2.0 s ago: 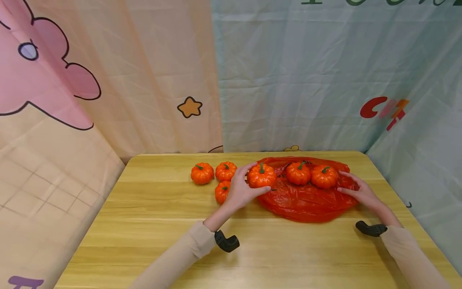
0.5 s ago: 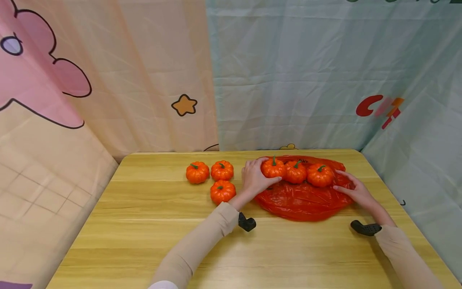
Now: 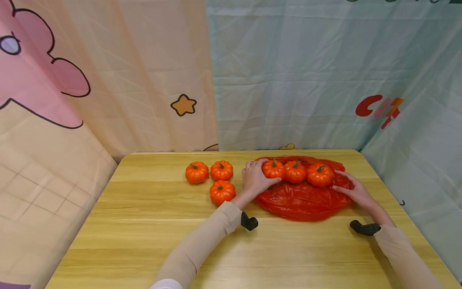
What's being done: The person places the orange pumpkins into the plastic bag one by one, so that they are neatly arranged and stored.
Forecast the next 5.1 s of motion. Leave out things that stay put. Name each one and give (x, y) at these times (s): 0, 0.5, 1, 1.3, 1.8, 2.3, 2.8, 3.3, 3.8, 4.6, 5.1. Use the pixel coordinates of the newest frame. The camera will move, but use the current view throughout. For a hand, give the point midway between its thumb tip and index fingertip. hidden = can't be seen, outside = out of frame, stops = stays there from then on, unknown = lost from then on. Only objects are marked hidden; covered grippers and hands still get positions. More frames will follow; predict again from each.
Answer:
left hand: (274, 169) (274, 171) (272, 173) (271, 173) (271, 171) (270, 168) (256, 164) (234, 160) (208, 161) (192, 167) (195, 169)

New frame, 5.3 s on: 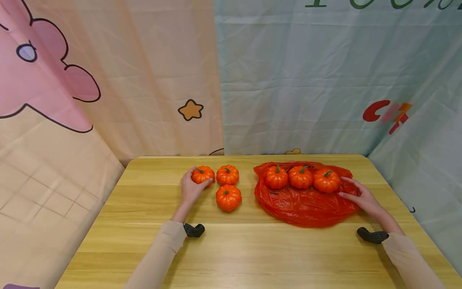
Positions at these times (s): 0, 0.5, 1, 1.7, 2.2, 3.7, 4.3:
small orange pumpkin: (203, 176) (203, 176) (203, 176) (201, 174) (199, 172) (259, 172) (285, 175)
left hand: (201, 174) (201, 174) (201, 174) (198, 173) (196, 170) (257, 168) (283, 171)

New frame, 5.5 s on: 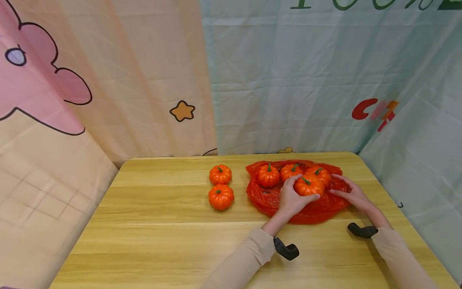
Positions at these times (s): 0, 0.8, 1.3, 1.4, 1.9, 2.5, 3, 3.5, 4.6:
small orange pumpkin: (309, 187) (317, 194) (320, 196) stops
left hand: (311, 185) (319, 192) (321, 195) (321, 195) (322, 197) (320, 197) (319, 197) (311, 190) (272, 175)

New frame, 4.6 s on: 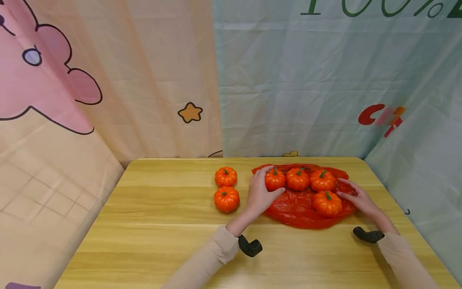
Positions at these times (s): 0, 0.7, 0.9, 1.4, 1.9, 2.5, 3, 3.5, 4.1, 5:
left hand: (278, 178) (256, 177) (249, 178) (234, 178) (226, 186) (223, 194) (224, 196) stops

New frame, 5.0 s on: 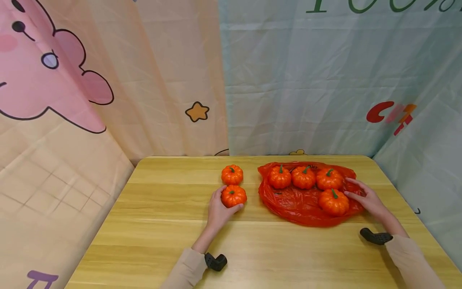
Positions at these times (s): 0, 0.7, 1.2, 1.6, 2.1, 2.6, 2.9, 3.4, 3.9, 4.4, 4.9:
small orange pumpkin: (234, 197) (245, 194) (260, 190) (271, 186) (284, 186) (294, 183) (300, 186) (305, 192) (307, 195) stops
left hand: (232, 196) (243, 193) (259, 189) (271, 185) (284, 184) (294, 182) (300, 185) (306, 190) (308, 194) (306, 196) (302, 197)

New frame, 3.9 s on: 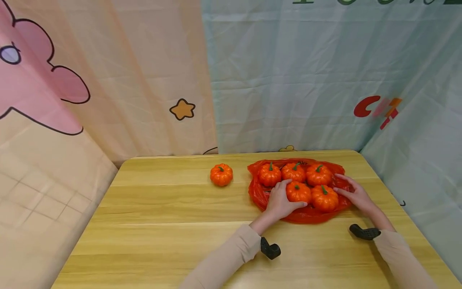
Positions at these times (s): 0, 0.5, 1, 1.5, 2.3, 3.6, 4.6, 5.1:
left hand: (299, 192) (297, 194) (293, 195) (295, 196) (295, 194) (268, 179) (219, 170) (218, 170)

